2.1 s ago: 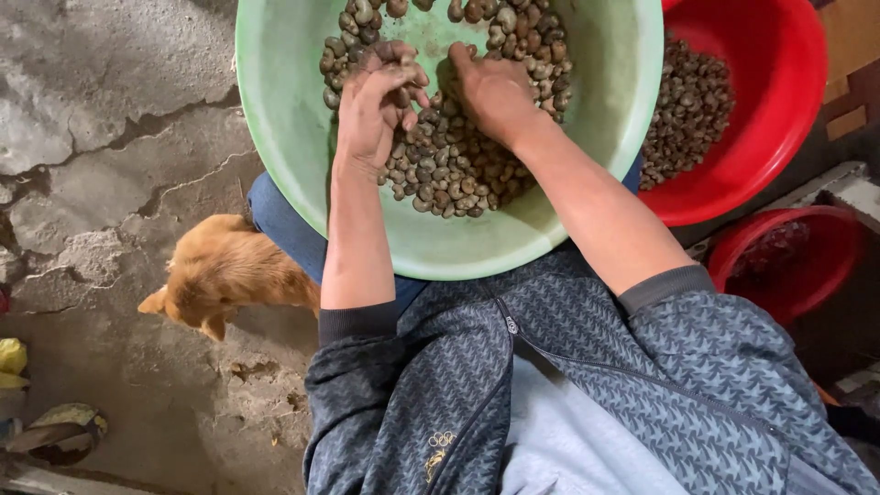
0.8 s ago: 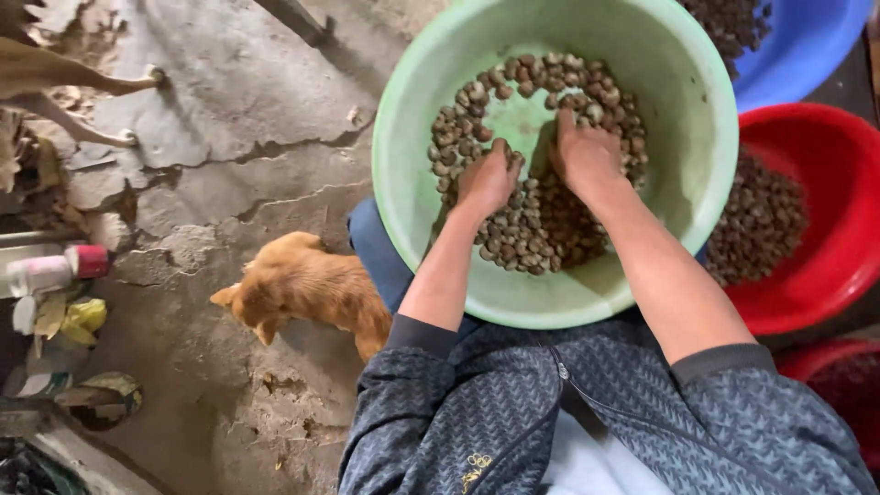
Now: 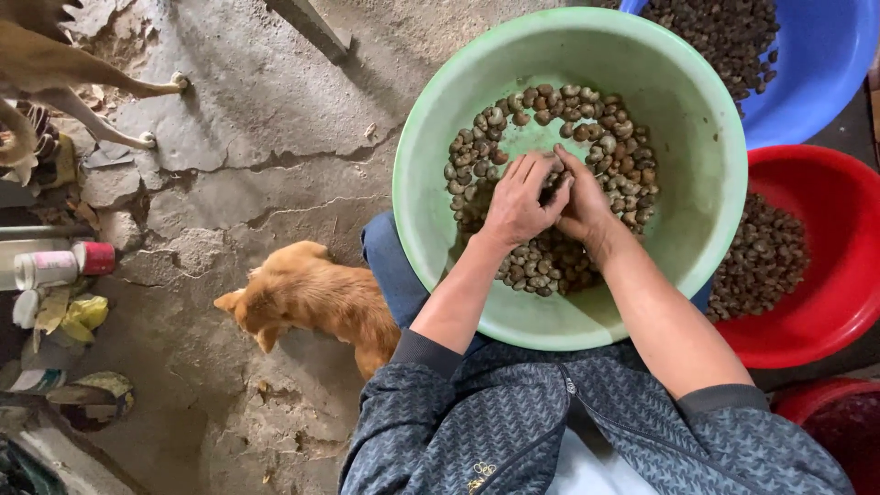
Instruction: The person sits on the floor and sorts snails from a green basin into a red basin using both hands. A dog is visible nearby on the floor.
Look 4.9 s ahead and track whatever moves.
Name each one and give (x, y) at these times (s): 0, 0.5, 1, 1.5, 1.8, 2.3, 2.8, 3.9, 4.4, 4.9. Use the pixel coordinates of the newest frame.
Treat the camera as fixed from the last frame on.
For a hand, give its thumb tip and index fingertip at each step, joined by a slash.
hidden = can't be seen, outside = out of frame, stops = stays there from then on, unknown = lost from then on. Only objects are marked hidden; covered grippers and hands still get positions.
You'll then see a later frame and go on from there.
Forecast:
handful of brown snails: (555, 179) (693, 172) (809, 278) hidden hidden hidden hidden hidden hidden hidden
handful of brown snails: hidden hidden hidden hidden hidden hidden hidden (579, 157) (611, 155) (605, 147)
left hand: (570, 179)/(560, 162) (556, 199)/(554, 184) (543, 207)/(550, 198) (550, 215)/(551, 195) (542, 206)/(549, 189) (540, 197)/(553, 177) (546, 201)/(555, 176) (527, 184)/(508, 180) (526, 149)/(537, 148) (509, 127)/(514, 152)
right hand: (560, 144)/(541, 163) (718, 137)/(689, 143) (844, 265)/(830, 263) (829, 248)/(841, 238) (758, 184)/(750, 187) (581, 178)/(581, 162) (582, 185)/(582, 167) (568, 164)/(571, 161) (621, 136)/(594, 135) (602, 150)/(591, 132)

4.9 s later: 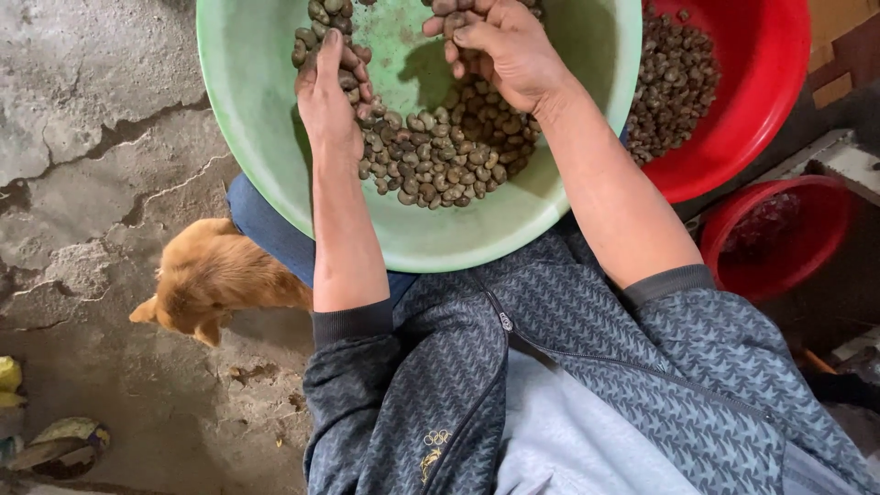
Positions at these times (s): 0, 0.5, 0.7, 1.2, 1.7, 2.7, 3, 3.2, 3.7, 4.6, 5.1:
handful of brown snails: (461, 25) (471, 36) (465, 58) (452, 75) (439, 91) (436, 93) (435, 93) (434, 93) (462, 59) (687, 116) hidden
small bunch of brown snails: (351, 83) (358, 82) (362, 83) (372, 85) (354, 79) (375, 90) (381, 93) (409, 86) hidden hidden hidden
left hand: (330, 36)/(354, 68) (382, 97)/(357, 90) (383, 103)/(365, 101) (389, 89)/(381, 95) (374, 63)/(377, 84) (389, 120)/(384, 119) (393, 93)/(373, 83) (421, 79)/(406, 62) (386, 77)/(357, 44) (468, 145)/(461, 102) (436, 127)/(432, 101)
right hand: (458, 30)/(436, 8) (464, 2)/(450, 13) (443, 26)/(444, 43) (438, 119)/(435, 102) (423, 70)/(418, 67) (425, 117)/(430, 97) (434, 77)/(425, 96) (433, 47)/(400, 71) (467, 12)/(445, 39) (719, 93)/(712, 94) (665, 34)/(658, 29)

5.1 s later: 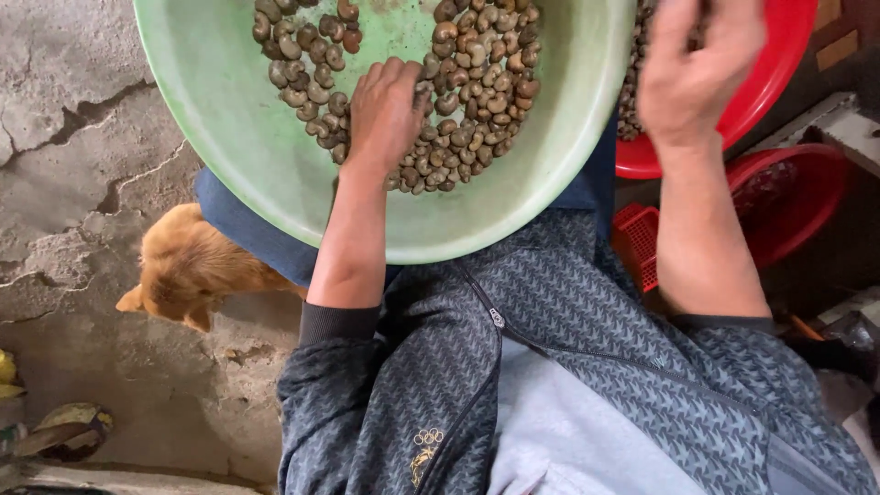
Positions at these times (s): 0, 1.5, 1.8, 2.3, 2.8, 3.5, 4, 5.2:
handful of brown snails: hidden (455, 49) (454, 47) (453, 44) (469, 30) (494, 8) hidden hidden
left hand: (420, 99)/(416, 69) (417, 64)/(404, 52) (363, 39)/(359, 24) (399, 102)/(378, 91) (390, 54)/(381, 64) (416, 57)/(412, 48) (419, 69)/(409, 66) (423, 89)/(421, 72)
right hand: outside (452, 60)/(453, 42) (440, 80)/(442, 61) (439, 18)/(425, 24) (413, 110)/(422, 98) outside (457, 53)/(452, 29) (462, 45)/(460, 13)

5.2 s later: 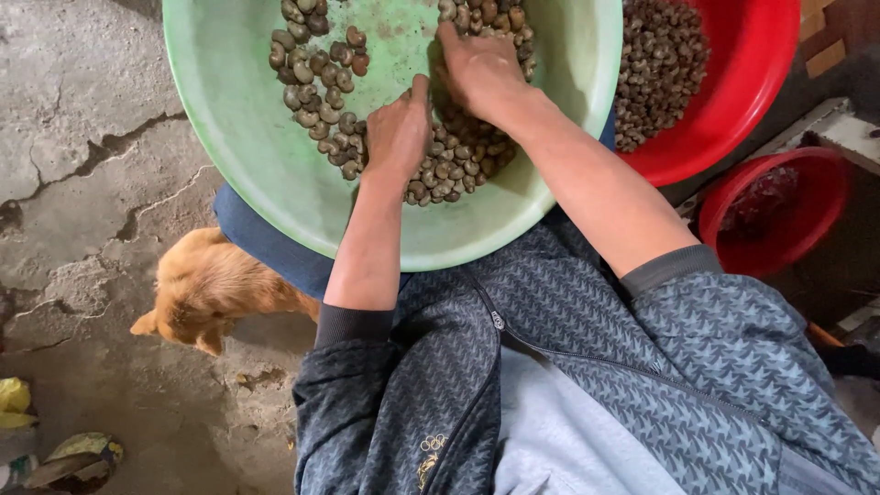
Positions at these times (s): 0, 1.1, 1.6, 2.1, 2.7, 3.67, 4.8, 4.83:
handful of brown snails: hidden hidden (426, 93) (453, 62) (700, 73) hidden hidden hidden
left hand: (420, 109)/(418, 94) (415, 95)/(401, 88) (422, 82)/(417, 80) (395, 81)/(386, 60) (488, 135)/(492, 73) (372, 99)/(354, 65) (388, 88)/(379, 83) (383, 87)/(373, 83)
right hand: (455, 66)/(452, 38) (434, 83)/(449, 68) (419, 55)/(413, 79) (451, 14)/(444, 36) (726, 40)/(708, 41) (502, 47)/(496, 40) (440, 110)/(440, 89) (435, 110)/(436, 92)

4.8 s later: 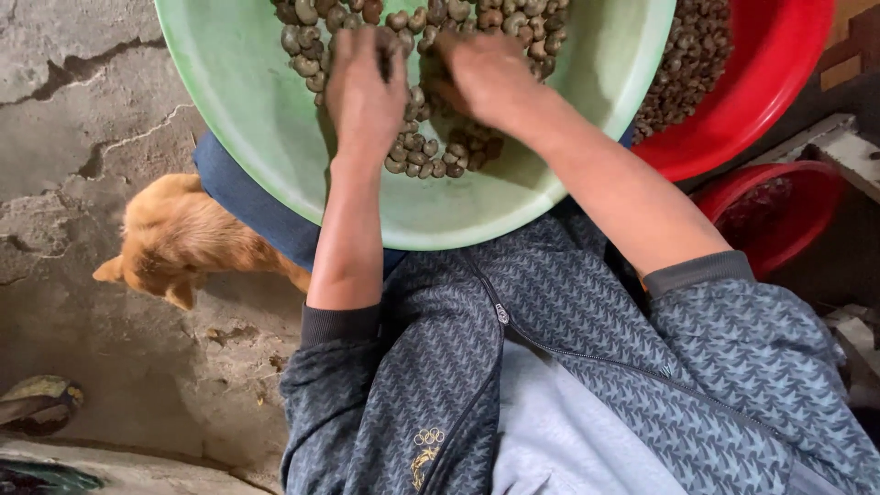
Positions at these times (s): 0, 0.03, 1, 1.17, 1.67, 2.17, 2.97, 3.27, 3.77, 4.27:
handful of brown snails: hidden hidden hidden hidden (437, 37) (490, 14) (431, 35) (456, 13) stops
small bunch of brown snails: (384, 55) (376, 54) (409, 50) (401, 49) (366, 44) (365, 46) (364, 49) (371, 48) (379, 48) (364, 50)
left hand: (397, 50)/(387, 43) (391, 48)/(380, 42) (416, 61)/(394, 27) (409, 65)/(398, 35) (345, 5)/(374, 25) (401, 58)/(375, 45) (348, 3)/(367, 25) (387, 58)/(367, 19) (396, 48)/(372, 26) (340, 5)/(364, 19)

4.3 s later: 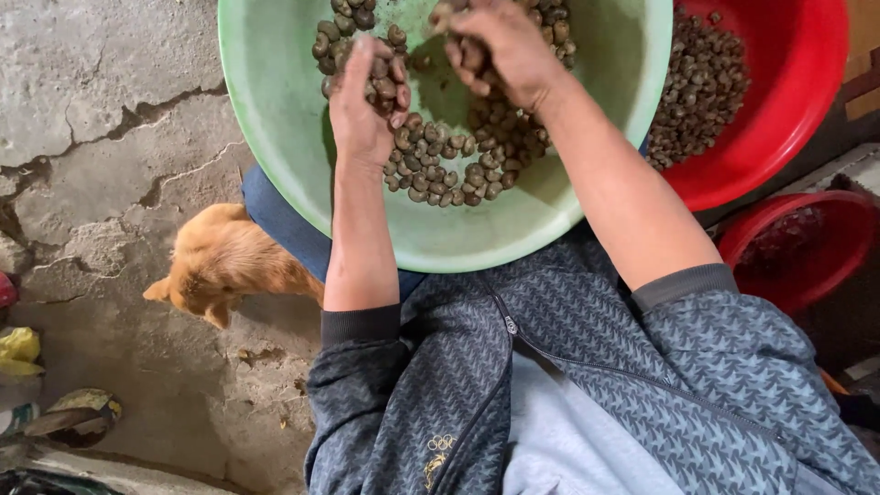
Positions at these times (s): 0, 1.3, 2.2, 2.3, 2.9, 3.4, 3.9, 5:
handful of brown snails: (467, 44) (465, 86) (462, 78) (478, 78) (767, 87) hidden hidden hidden
small bunch of brown snails: (384, 83) (364, 59) hidden hidden hidden hidden hidden hidden
left hand: (363, 45)/(384, 56) (384, 56)/(392, 58) (391, 79)/(372, 41) (418, 89)/(408, 59) (502, 146)/(511, 127) (487, 141)/(496, 115) (485, 147)/(488, 123) (467, 134)/(456, 112)
right hand: (453, 22)/(432, 29) (446, 46)/(447, 68) (455, 22)/(440, 46) (471, 27)/(457, 40) (784, 53)/(785, 54) (761, 72)/(762, 65) (533, 72)/(533, 34) (513, 101)/(500, 70)

